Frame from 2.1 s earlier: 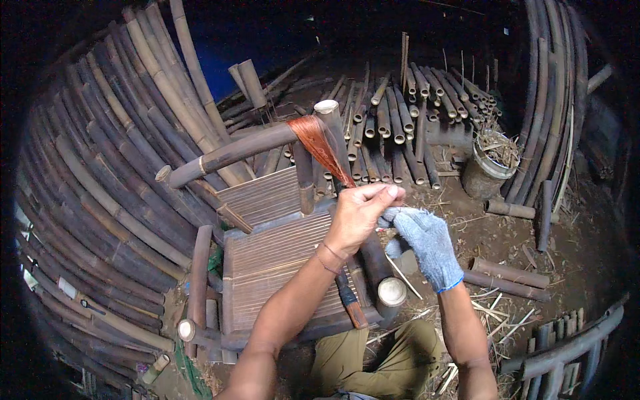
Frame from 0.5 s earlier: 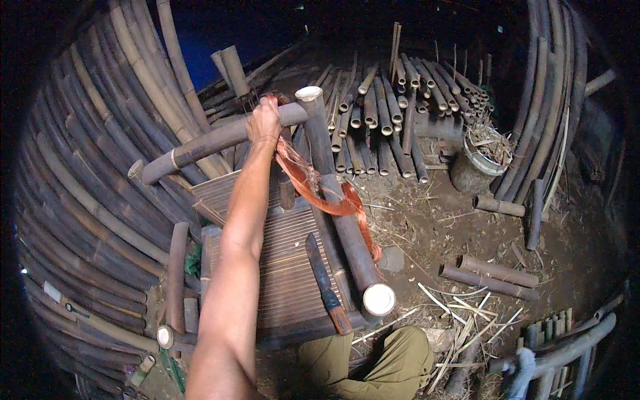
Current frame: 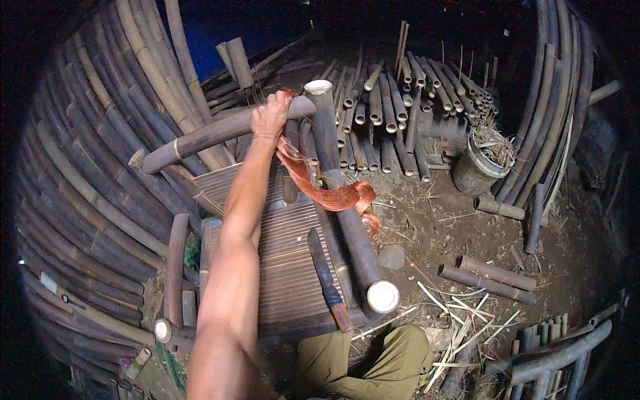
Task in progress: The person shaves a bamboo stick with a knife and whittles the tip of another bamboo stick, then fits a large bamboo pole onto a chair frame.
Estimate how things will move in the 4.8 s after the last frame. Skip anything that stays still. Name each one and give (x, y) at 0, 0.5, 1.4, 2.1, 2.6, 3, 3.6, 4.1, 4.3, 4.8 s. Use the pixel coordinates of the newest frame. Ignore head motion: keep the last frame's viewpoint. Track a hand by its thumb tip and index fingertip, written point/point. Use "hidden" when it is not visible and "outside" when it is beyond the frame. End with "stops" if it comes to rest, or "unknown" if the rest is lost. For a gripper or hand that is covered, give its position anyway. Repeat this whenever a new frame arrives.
bundle of orange copper wire: (308, 184) (320, 150) (313, 141) (298, 153) (320, 140) stops
thin single wire strand: hidden hidden (379, 182) (360, 240) (342, 287) (334, 285) (313, 327) (317, 335) (319, 338) (324, 347)
left hand: (290, 100)/(277, 99) (352, 218)/(377, 194) (357, 181)/(352, 181) (318, 167)/(317, 164) (341, 292)/(310, 287) (234, 263)/(245, 290) (299, 321)/(312, 311) (90, 326)/(88, 321) (77, 330)/(74, 329) (311, 362)/(318, 366)

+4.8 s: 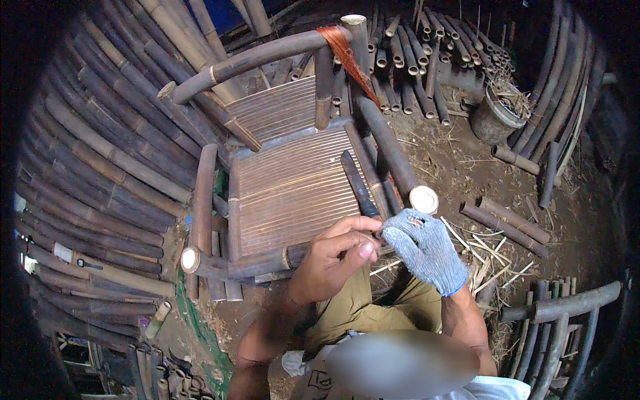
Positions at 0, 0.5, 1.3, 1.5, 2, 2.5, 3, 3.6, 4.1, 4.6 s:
thin single wire strand: (380, 235) hidden hidden hidden (377, 284) (385, 280) (383, 285) (380, 286) stops
left hand: (372, 247)/(374, 258) (208, 229)/(214, 229) (110, 296)/(106, 299) (123, 278)/(120, 275) (375, 267)/(388, 271) (378, 275)/(380, 286) (385, 292)/(383, 299) (372, 290)/(373, 298) (355, 280)/(360, 285) (371, 289)/(373, 287)
right hand: (387, 240)/(385, 232) (496, 224)/(473, 232) (488, 240)/(476, 252) (464, 242)/(457, 260) (366, 310)/(366, 310) (387, 286)/(390, 270) (389, 281)/(379, 277) (390, 289)/(383, 277) (414, 269)/(410, 260) (381, 285)/(379, 277)

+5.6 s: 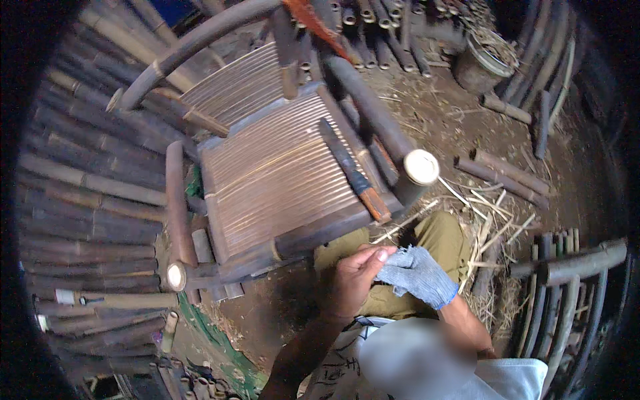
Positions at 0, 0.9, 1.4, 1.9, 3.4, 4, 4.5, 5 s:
thin single wire strand: (390, 253) (273, 169) (262, 172) (253, 139) (245, 141) (231, 127) stops
left hand: (383, 254)/(391, 252) (273, 207)/(279, 207) (250, 190)/(259, 188) (239, 143)/(252, 143) (240, 146)/(245, 138) (227, 133)/(226, 126) (225, 135)/(229, 130) (230, 135)/(236, 130)
right hand: (379, 272)/(377, 272) (267, 124)/(277, 120) (266, 142)/(271, 144) (264, 136)/(263, 139) (254, 152)/(254, 145) (234, 131)/(237, 123) (244, 124)/(236, 109) (242, 133)/(236, 126)

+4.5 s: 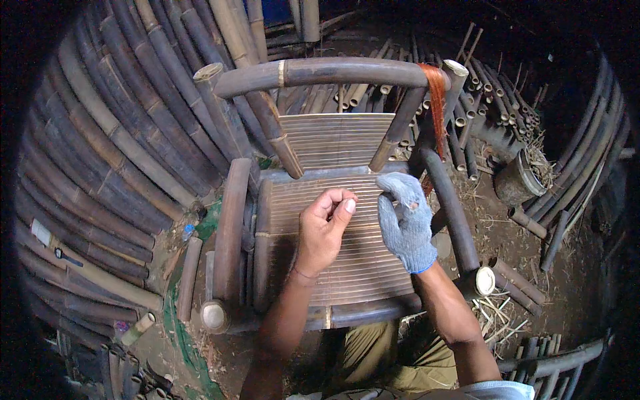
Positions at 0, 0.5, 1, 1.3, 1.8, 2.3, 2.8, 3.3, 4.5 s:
thin single wire strand: (366, 194) (361, 197) (366, 203) (362, 189) (368, 182) (364, 182) (393, 228) (385, 110) (353, 140)
left hand: (352, 201)/(354, 196) (356, 203)/(359, 199) (360, 211)/(362, 204) (356, 198)/(357, 193) (360, 190)/(357, 182) (360, 188)/(360, 186) (395, 262)/(396, 252) (314, 105)/(316, 106) (343, 126)/(345, 125)
right hand: (376, 200)/(380, 183) (368, 206)/(369, 198) (371, 211)/(374, 212) (372, 194)/(370, 182) (370, 194)/(372, 188) (370, 197)/(372, 187) (389, 190)/(379, 199) (451, 120)/(456, 112) (361, 173)/(360, 162)

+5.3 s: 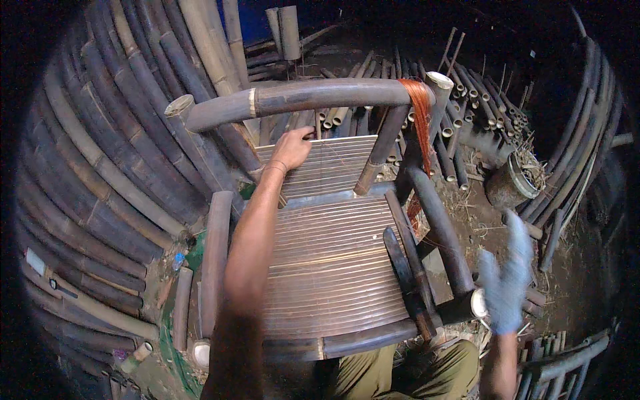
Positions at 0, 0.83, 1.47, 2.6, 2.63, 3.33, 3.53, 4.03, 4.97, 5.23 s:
thin single wire strand: (316, 138) (343, 141) (339, 161) hidden hidden hidden hidden hidden hidden hidden
large knife with wooden handle: (409, 284) (409, 284) (409, 284) (422, 298) (425, 298) (530, 347) (493, 359) (468, 383) (525, 355) (540, 343)
flat bamboo stick: hidden hidden hidden hidden hidden (454, 365) (454, 365) (422, 352) (503, 356) (499, 360)
left hand: (308, 141)/(313, 130) (317, 144)/(315, 139) (302, 135)/(296, 134) (407, 278)/(381, 275) (409, 278)/(386, 276) (476, 361)/(472, 350) (424, 357)/(423, 353) (405, 359)/(403, 353) (477, 374)/(478, 367) (461, 384)/(467, 372)
right hand: (490, 263)/(508, 230) (368, 151)/(372, 150) (393, 198)/(391, 192) (466, 358)/(479, 341) (458, 358)/(472, 340) (492, 353)/(492, 347) (477, 355)/(477, 355) (454, 392)/(463, 388) (500, 353)/(502, 350) (513, 341)/(515, 339)

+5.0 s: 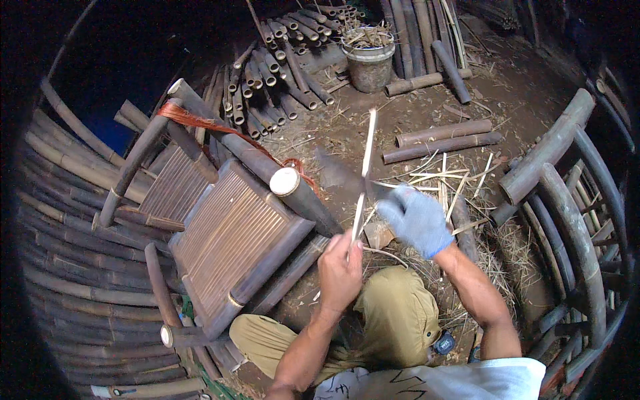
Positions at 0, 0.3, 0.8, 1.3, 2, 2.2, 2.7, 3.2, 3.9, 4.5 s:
large knife with wooden handle: (368, 188) (383, 160) (358, 188) (380, 140) (375, 155) (329, 145) (345, 172) (335, 234) (432, 134) (408, 145)
flat bamboo stick: (359, 208) (354, 215) (341, 191) (362, 228) (351, 253) (332, 204) (331, 218) (326, 182) (316, 213) (367, 238)
left hand: (358, 245)/(357, 237) (345, 266)/(344, 250) (334, 235)/(347, 242) (350, 281)/(354, 262) (337, 251)/(331, 228) (333, 262)/(339, 246) (329, 281)/(327, 267) (325, 231)/(333, 214) (328, 269)/(332, 251) (348, 267)/(364, 251)
right hand: (383, 206)/(398, 201) (386, 184)/(404, 180) (377, 209)/(392, 201) (399, 154)/(410, 157) (359, 161)/(365, 176) (357, 169)/(380, 171) (365, 187)/(390, 178) (354, 243)/(374, 224) (415, 140)/(420, 155) (385, 162)/(390, 169)

